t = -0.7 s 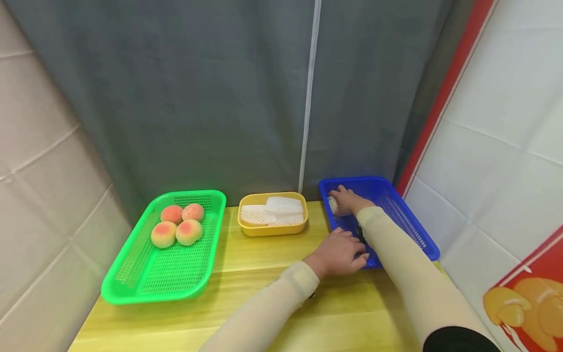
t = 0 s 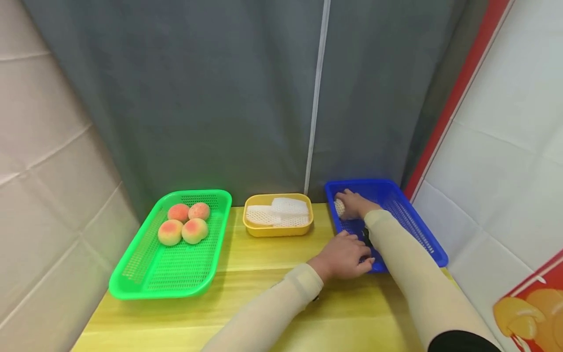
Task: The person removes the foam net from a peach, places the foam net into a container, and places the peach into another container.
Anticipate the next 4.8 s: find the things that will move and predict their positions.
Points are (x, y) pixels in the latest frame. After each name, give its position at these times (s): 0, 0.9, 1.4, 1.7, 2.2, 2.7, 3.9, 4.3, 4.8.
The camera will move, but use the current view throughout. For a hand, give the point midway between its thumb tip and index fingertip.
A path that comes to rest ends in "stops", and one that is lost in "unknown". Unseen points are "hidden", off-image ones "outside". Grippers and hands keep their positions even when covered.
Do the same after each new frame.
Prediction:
yellow-pink peach: (340, 206) (343, 200) (338, 207) (327, 215) (302, 233) (287, 242) (276, 268) (278, 267) (283, 266)
white foam net: (340, 207) (342, 201) (337, 208) (326, 216) (301, 234) (286, 243) (275, 269) (277, 268) (284, 267)
left hand: (372, 261) (372, 259) (334, 253) (297, 245) (260, 241) (248, 238) (260, 248) stops
right hand: (339, 209) (342, 202) (336, 210) (326, 219) (301, 238) (286, 249) (274, 273) (273, 268) (286, 261)

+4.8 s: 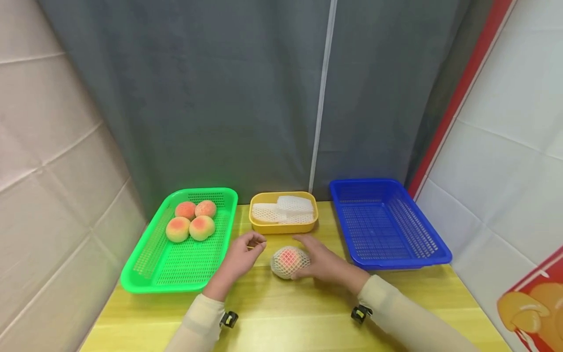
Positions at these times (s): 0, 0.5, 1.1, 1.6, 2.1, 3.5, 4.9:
yellow-pink peach: (289, 262) (287, 262) (289, 251) (294, 236) (296, 239) (288, 241) (252, 233)
white foam net: (289, 263) (287, 263) (289, 252) (293, 237) (297, 240) (292, 241) (296, 235)
left hand: (264, 244) (266, 247) (265, 245) (266, 239) (280, 241) (281, 245) (250, 232)
right hand: (291, 258) (285, 263) (284, 254) (289, 237) (290, 241) (287, 244) (307, 233)

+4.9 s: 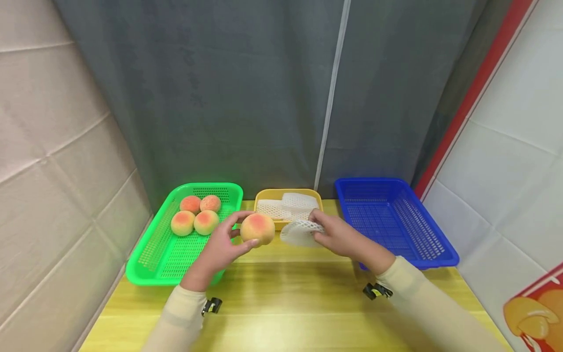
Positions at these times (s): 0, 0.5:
yellow-pink peach: (258, 230) (241, 228)
white foam net: (301, 233) (291, 213)
left hand: (256, 229) (240, 227)
right hand: (312, 232) (300, 214)

